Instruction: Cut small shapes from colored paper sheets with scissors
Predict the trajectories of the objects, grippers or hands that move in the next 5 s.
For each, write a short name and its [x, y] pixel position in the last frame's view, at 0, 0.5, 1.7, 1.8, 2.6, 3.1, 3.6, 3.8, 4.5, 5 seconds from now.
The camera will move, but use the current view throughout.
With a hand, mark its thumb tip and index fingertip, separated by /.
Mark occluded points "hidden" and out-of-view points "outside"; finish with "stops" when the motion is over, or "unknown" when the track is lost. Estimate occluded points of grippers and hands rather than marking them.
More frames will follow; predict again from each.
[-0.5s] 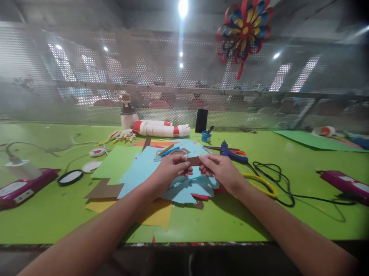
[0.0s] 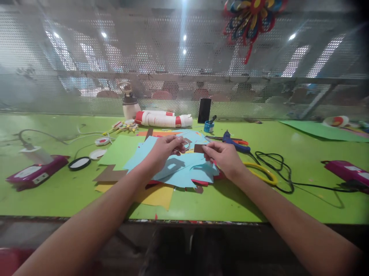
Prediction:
small brown paper piece: [199, 149] [191, 153] [160, 134] [162, 135] hidden hidden hidden hidden hidden hidden
narrow yellow paper cutout: hidden hidden [182, 154] [182, 154] [201, 155] [193, 167] [196, 171] [194, 166] [199, 167] [185, 176]
left hand: [186, 139]/[186, 146] [199, 156]/[199, 157] [163, 134]/[158, 134] [165, 136]/[161, 135] [186, 158]/[183, 157] [193, 154]/[189, 158] [198, 158]/[189, 159] [199, 160]/[189, 160] [188, 146]/[186, 152] [168, 171]/[181, 166]
right hand: [203, 147]/[205, 155] [201, 148]/[201, 156] [189, 156]/[187, 150] [191, 154]/[191, 151] [204, 149]/[198, 150] [199, 154]/[190, 154] [200, 154]/[190, 151] [203, 147]/[198, 142] [194, 150]/[198, 155] [182, 159]/[184, 163]

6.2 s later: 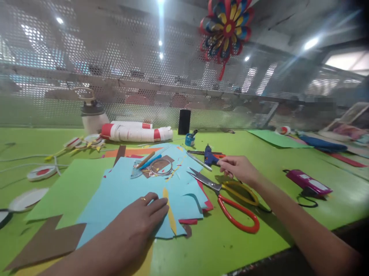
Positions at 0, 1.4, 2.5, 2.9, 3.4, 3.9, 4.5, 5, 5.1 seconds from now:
black and blue marker: [194, 133] [193, 132] [176, 176] stops
right hand: [218, 163]/[217, 168] [189, 131]/[190, 132] [176, 175]/[178, 179] [174, 176]/[177, 179] stops

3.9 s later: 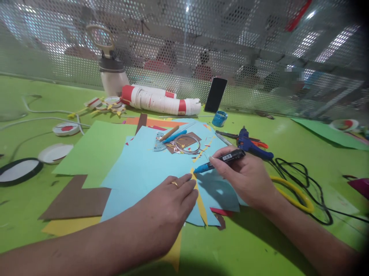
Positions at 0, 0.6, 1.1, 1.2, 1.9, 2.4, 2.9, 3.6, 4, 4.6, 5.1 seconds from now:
black and blue marker: [220, 162] [219, 161] [219, 161] [219, 162] [218, 160] [219, 162] [247, 154] [223, 164] [220, 164] stops
right hand: [211, 159]/[214, 163] [210, 159]/[213, 163] [211, 160]/[213, 164] [211, 160]/[213, 163] [208, 156]/[212, 162] [208, 157]/[212, 163] [228, 145]/[232, 159] [211, 160]/[213, 164] [209, 160]/[211, 164] [208, 159]/[211, 163] [207, 157]/[212, 165]

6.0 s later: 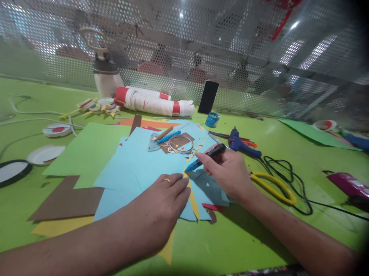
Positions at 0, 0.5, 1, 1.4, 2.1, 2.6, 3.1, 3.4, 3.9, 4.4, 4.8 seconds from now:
black and blue marker: [205, 158] [205, 158] [205, 158] [225, 149] [210, 160] [208, 160] [208, 161] [208, 163] [207, 164] [207, 165] [229, 154]
right hand: [197, 153]/[205, 166] [197, 154]/[205, 166] [198, 153]/[207, 167] [221, 140]/[223, 155] [202, 159]/[203, 161] [201, 160]/[203, 161] [200, 162]/[202, 163] [199, 164]/[202, 164] [199, 165]/[201, 167] [198, 166]/[202, 168] [221, 150]/[223, 156]

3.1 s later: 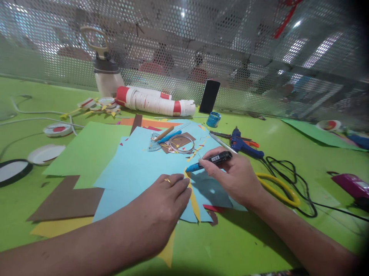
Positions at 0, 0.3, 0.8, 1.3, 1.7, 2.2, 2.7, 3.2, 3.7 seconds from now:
black and blue marker: [209, 162] [209, 163] [208, 165] [208, 166] [230, 155] [218, 160] [212, 162] [211, 163] [208, 164]
right hand: [201, 162]/[203, 163] [200, 164]/[203, 164] [200, 165]/[202, 167] [199, 166]/[203, 168] [223, 150]/[225, 156] [212, 157]/[214, 162] [205, 161]/[207, 163] [203, 162]/[206, 164] [199, 165]/[206, 169]

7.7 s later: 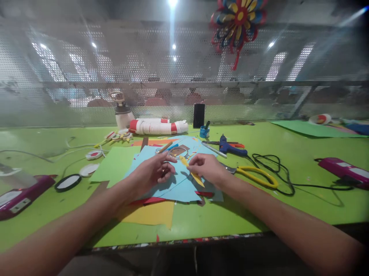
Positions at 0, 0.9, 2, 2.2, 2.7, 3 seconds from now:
narrow yellow paper cutout: [191, 171] [185, 169] [198, 167] [195, 166] [191, 171] [188, 167]
left hand: [169, 157]/[175, 161] [183, 179]/[198, 175] [192, 165]/[190, 168] [188, 164]/[188, 165] [192, 165]/[192, 169] [192, 165]/[190, 170]
right hand: [188, 168]/[190, 167] [190, 172]/[181, 163] [194, 165]/[195, 164] [192, 163]/[191, 155] [190, 169]/[185, 158] [188, 170]/[184, 159]

